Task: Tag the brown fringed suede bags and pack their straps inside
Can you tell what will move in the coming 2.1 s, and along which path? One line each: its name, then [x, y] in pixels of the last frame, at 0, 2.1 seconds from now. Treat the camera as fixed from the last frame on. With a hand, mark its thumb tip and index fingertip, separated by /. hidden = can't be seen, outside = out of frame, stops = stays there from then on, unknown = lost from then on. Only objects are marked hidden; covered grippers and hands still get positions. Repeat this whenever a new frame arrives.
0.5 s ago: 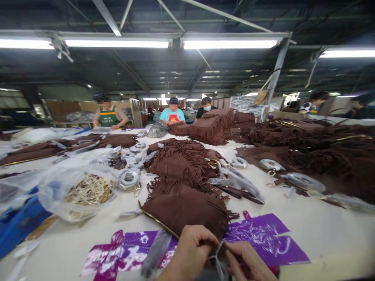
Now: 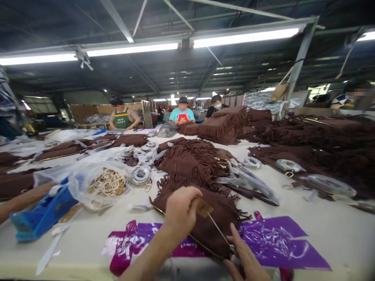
left hand: [197, 203]/[202, 204] [81, 227]/[83, 231]

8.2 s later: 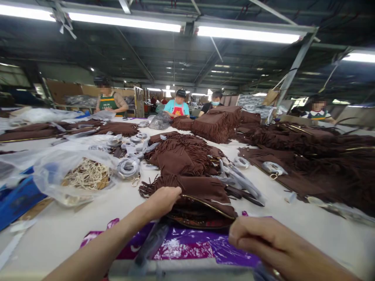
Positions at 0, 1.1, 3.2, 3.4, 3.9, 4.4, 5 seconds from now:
brown fringed suede bag: [192, 198] [185, 194] [184, 197] [183, 196] [183, 197] [183, 197] [177, 190]

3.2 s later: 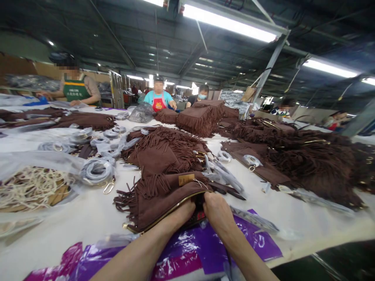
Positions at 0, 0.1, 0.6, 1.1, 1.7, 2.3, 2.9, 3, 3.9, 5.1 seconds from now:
brown fringed suede bag: [167, 201] [166, 200] [166, 201] [166, 201] [159, 197] [159, 196] [156, 196] [155, 196] [157, 196] [162, 196]
left hand: [192, 195]/[200, 190] [193, 195]/[198, 188] [193, 192]/[199, 185] [194, 193]/[199, 187] [191, 191]/[191, 191] [201, 192]/[200, 191] [200, 193]/[201, 196] [201, 193]/[201, 197] [198, 190]/[198, 197] [199, 189]/[197, 195]
right hand: [209, 201]/[203, 203] [207, 201]/[202, 201] [204, 196]/[198, 199] [202, 196]/[198, 198] [197, 183]/[198, 188] [194, 171]/[188, 163] [192, 184]/[189, 184] [190, 183]/[190, 188] [201, 187]/[199, 190] [198, 195]/[200, 204]

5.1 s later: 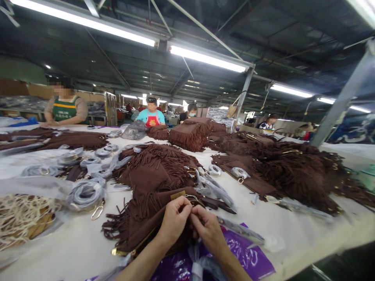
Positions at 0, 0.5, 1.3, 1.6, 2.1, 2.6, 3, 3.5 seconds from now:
left hand: [190, 206]/[189, 213] [190, 209]/[188, 215] [189, 211]/[189, 218] [189, 213]/[191, 220] [191, 219]/[192, 226] [193, 223]/[194, 230] stops
right hand: [189, 213]/[192, 222] [198, 205]/[194, 210] [194, 210]/[193, 220] [193, 212]/[194, 224] [196, 216]/[199, 231] [197, 218]/[202, 234] [199, 219]/[199, 232] [199, 219]/[202, 236]

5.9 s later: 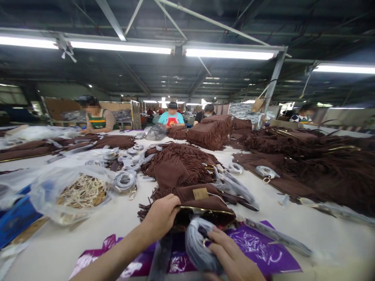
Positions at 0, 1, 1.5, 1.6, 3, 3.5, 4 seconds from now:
brown fringed suede bag: [190, 205] [182, 209] [190, 200] [190, 200] [113, 129] [111, 140] [111, 140]
brown fringed suede bag: [175, 171] [175, 171] [175, 171] [175, 171] [175, 171] [174, 180] [184, 184]
left hand: [176, 209]/[179, 215] [150, 231]/[147, 240] [156, 210]/[148, 220] [157, 211]/[149, 220] [137, 156]/[138, 157] [160, 173]/[159, 174] [182, 186]/[181, 187]
right hand: [202, 252]/[198, 238] [154, 253]/[151, 252] [153, 234]/[158, 228] [151, 229]/[157, 223] unknown

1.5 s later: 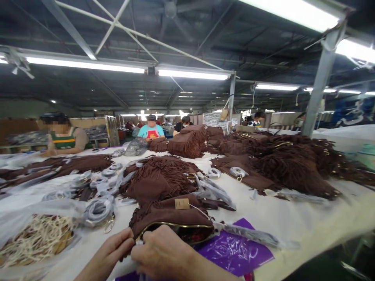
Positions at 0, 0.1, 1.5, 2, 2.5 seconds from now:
brown fringed suede bag: [173, 217] [173, 218] [83, 153] [80, 165] [80, 165]
brown fringed suede bag: [151, 186] [151, 186] [151, 186] [158, 199] [167, 202]
left hand: [137, 239]/[129, 254] [138, 239]/[130, 254] [114, 179]/[115, 180] [142, 194]/[141, 194] [165, 203]/[164, 204]

